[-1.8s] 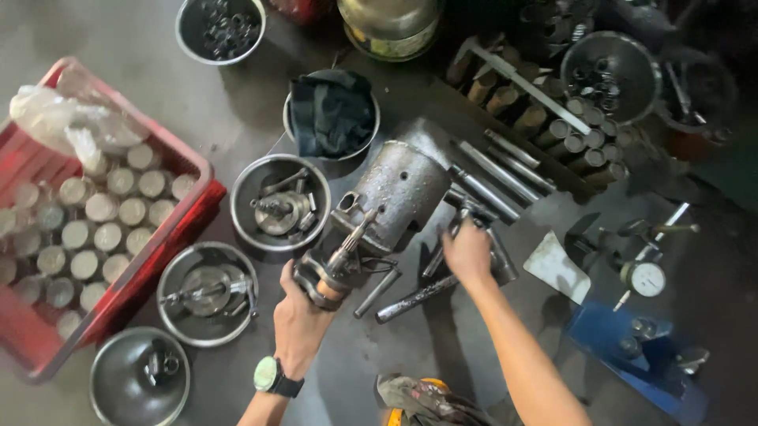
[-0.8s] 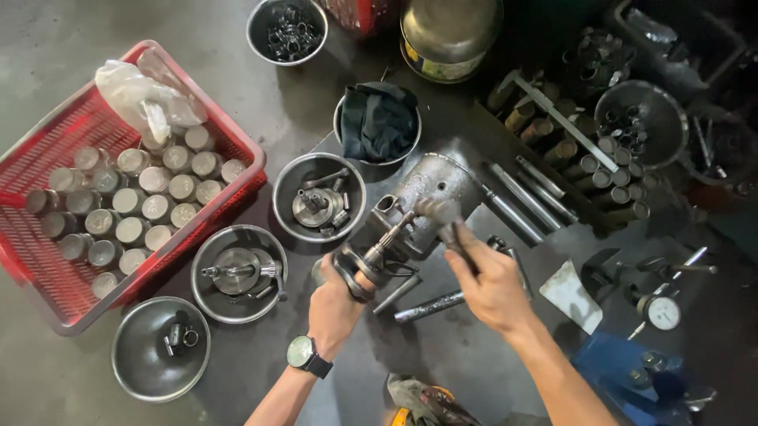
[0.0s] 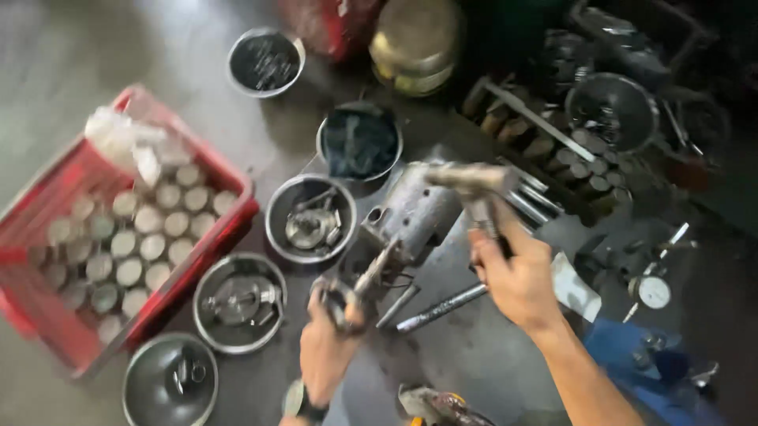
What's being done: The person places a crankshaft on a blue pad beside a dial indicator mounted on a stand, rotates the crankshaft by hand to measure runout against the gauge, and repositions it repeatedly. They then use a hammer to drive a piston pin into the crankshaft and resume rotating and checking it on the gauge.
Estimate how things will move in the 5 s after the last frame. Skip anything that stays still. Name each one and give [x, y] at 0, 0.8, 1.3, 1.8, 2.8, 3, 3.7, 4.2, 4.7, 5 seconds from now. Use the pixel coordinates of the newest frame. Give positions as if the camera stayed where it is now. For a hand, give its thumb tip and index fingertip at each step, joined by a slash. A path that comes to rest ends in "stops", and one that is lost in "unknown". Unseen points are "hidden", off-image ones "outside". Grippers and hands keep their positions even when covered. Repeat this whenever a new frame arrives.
steel crankshaft with connecting rod: [343, 305] [359, 359] [390, 359] [602, 275] [678, 357] [672, 354] [658, 357] [634, 362] [645, 360] [630, 362]
small hammer with shiny metal handle: [480, 201] [471, 245] stops
small metal shaft-end cap: [411, 256] [425, 306] hidden hidden [474, 304] stops
left hand: [361, 322]/[317, 284] [372, 383]/[329, 332] [405, 388]/[378, 330] [603, 329]/[567, 279] [608, 335]/[605, 324] [604, 331]/[601, 330] [629, 353]/[605, 321] [634, 354]/[611, 328] [635, 355]/[613, 332] [628, 353]/[609, 341]
right hand: [474, 229]/[484, 193] [429, 293]/[428, 290] [465, 288]/[452, 279] [723, 345]/[712, 323] [753, 358]/[727, 352] [738, 355]/[712, 347] [745, 390]/[730, 384] [677, 398]/[660, 401] [683, 407]/[681, 386] [685, 399]/[660, 404]

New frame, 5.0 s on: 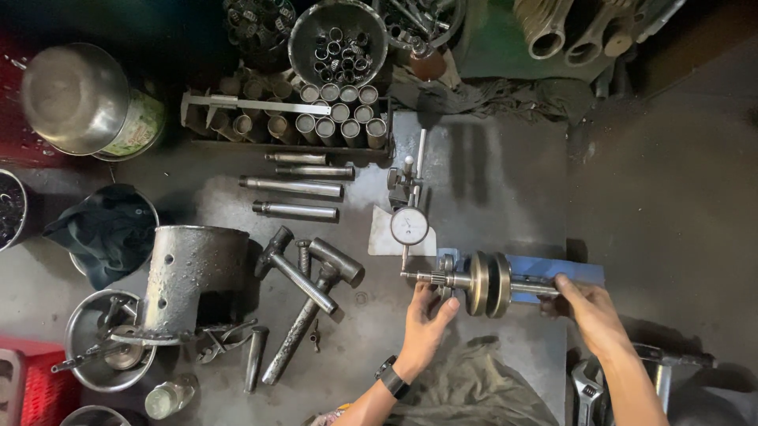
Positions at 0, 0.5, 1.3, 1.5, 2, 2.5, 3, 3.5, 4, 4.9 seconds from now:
steel crankshaft with connecting rod: [488, 284] [486, 284] [485, 282] [485, 282] [497, 340] [288, 361] outside outside outside [163, 420]
small metal shaft-end cap: [316, 337] [316, 337] [316, 337] [316, 337] [316, 337] hidden hidden hidden [172, 330] [163, 348]
left hand: [453, 301]/[451, 284] [452, 300]/[450, 286] [452, 300]/[450, 286] [448, 295]/[440, 279] [440, 335]/[437, 321] [294, 416]/[305, 334] outside outside outside/[129, 421] [171, 420]/[182, 422]
right hand: [560, 279]/[547, 292] [549, 294]/[545, 291] [551, 291]/[545, 288] [548, 296]/[547, 278] [525, 338]/[519, 283] outside/[300, 319] [317, 342]/[330, 328] [298, 361]/[304, 345] [185, 328]/[185, 316] [210, 308]/[211, 295]

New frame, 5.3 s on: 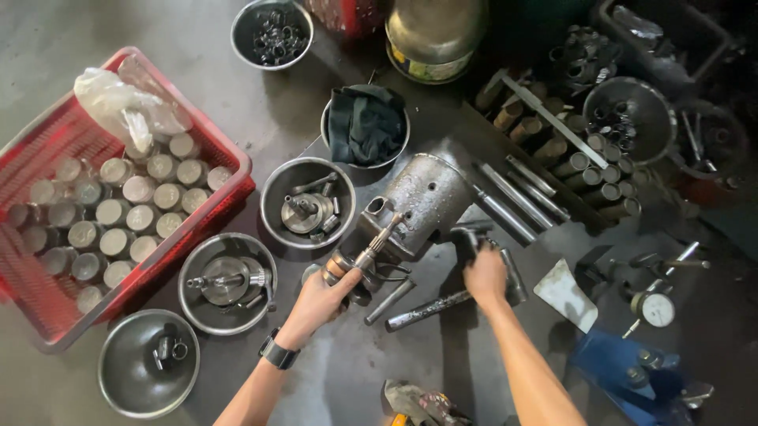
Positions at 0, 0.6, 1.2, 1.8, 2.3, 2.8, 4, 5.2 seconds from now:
steel crankshaft with connecting rod: [349, 272] [348, 277] [352, 282] [352, 339] hidden hidden [691, 388] [633, 373]
small hammer with shiny metal handle: [476, 243] [419, 236] [464, 222] [459, 254] [479, 259] stops
small metal shaft-end cap: [397, 218] [404, 223] [411, 229] [411, 282] hidden hidden [435, 270] [435, 270]
left hand: [357, 273]/[356, 282] [361, 277]/[361, 274] [364, 291]/[358, 294] [361, 350]/[352, 318] unknown
right hand: [473, 263]/[485, 247] [421, 251]/[428, 220] [459, 260]/[471, 235] [454, 270]/[456, 257] [445, 270]/[442, 262] [588, 316]/[566, 326] outside/[750, 380] [695, 417]/[681, 418]

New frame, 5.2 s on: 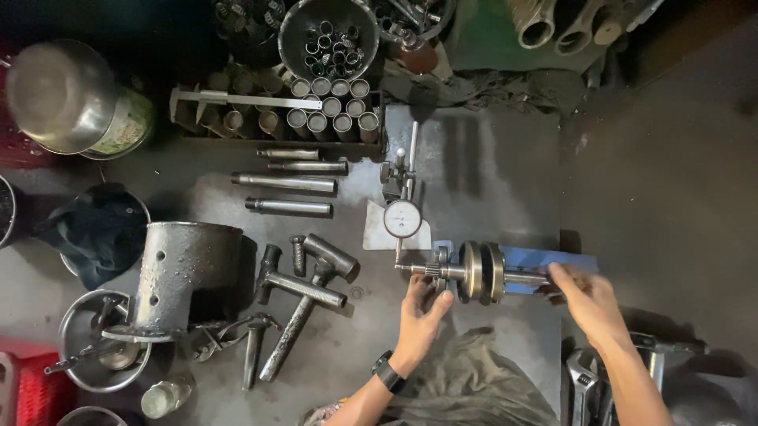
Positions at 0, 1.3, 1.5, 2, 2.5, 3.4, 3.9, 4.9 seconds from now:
steel crankshaft with connecting rod: [481, 273] [482, 274] [484, 278] [494, 288] stops
left hand: [449, 293]/[440, 271] [386, 231]/[371, 201] [390, 208]/[377, 164] [390, 196]/[389, 158] [393, 198]/[387, 159] [399, 198]/[387, 159] [396, 195]/[387, 157] [397, 209]/[379, 162]
right hand: [556, 268]/[553, 273] [542, 287]/[541, 273] [555, 284]/[544, 266] [565, 282]/[553, 295] [560, 285]/[554, 290] [574, 277]/[556, 282] [564, 281]/[552, 284] [558, 290]/[553, 284]

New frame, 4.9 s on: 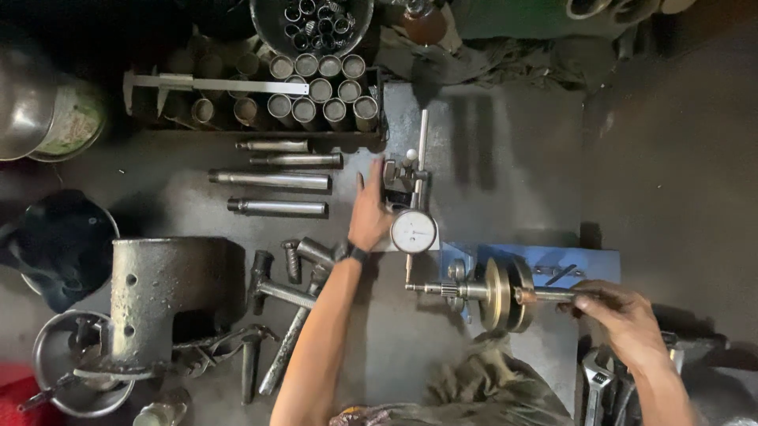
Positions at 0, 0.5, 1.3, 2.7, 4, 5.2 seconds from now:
steel crankshaft with connecting rod: [506, 293] [498, 290] [497, 289] [489, 328] outside [135, 425]
small metal shaft-end cap: [255, 331] [255, 331] [255, 331] [255, 331] hidden [141, 345]
left hand: [402, 212]/[381, 160] [431, 303]/[423, 277] [464, 323]/[446, 281] [428, 318]/[428, 303] outside/[173, 425] outside/[133, 413]
right hand: [578, 302]/[572, 294] [584, 292]/[568, 283] [569, 296]/[565, 289] [529, 304]/[527, 267] [281, 314]/[275, 297] [156, 340]/[148, 322]

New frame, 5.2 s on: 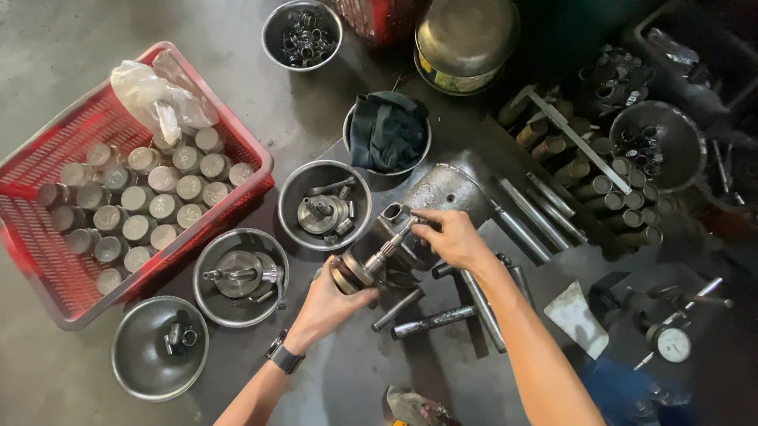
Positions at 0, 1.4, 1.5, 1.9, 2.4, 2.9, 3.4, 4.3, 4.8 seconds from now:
steel crankshaft with connecting rod: [359, 273] [354, 273] [353, 273] [352, 272] [360, 273] [356, 290] [361, 353] [379, 362] hidden
small hammer with shiny metal handle: [476, 298] [467, 271] [467, 269] [535, 232] [455, 223] [478, 232] [464, 272] [514, 285] [514, 285]
small metal shaft-end cap: [409, 225] [409, 221] [407, 221] [407, 219] [418, 220] [410, 236] [423, 311] [456, 327] hidden
left hand: [375, 294]/[352, 263] [372, 290]/[348, 256] [370, 290]/[347, 257] [372, 290]/[342, 254] [379, 292]/[345, 250] [377, 306]/[351, 268] [356, 356]/[352, 341] [381, 389]/[387, 360] unknown
right hand: [416, 230]/[413, 214] [460, 291]/[481, 268] [468, 289]/[480, 269] [518, 251]/[516, 249] [447, 251]/[457, 221] [470, 247]/[478, 231] [468, 287]/[474, 280] [469, 303]/[463, 311] [466, 336]/[468, 332]

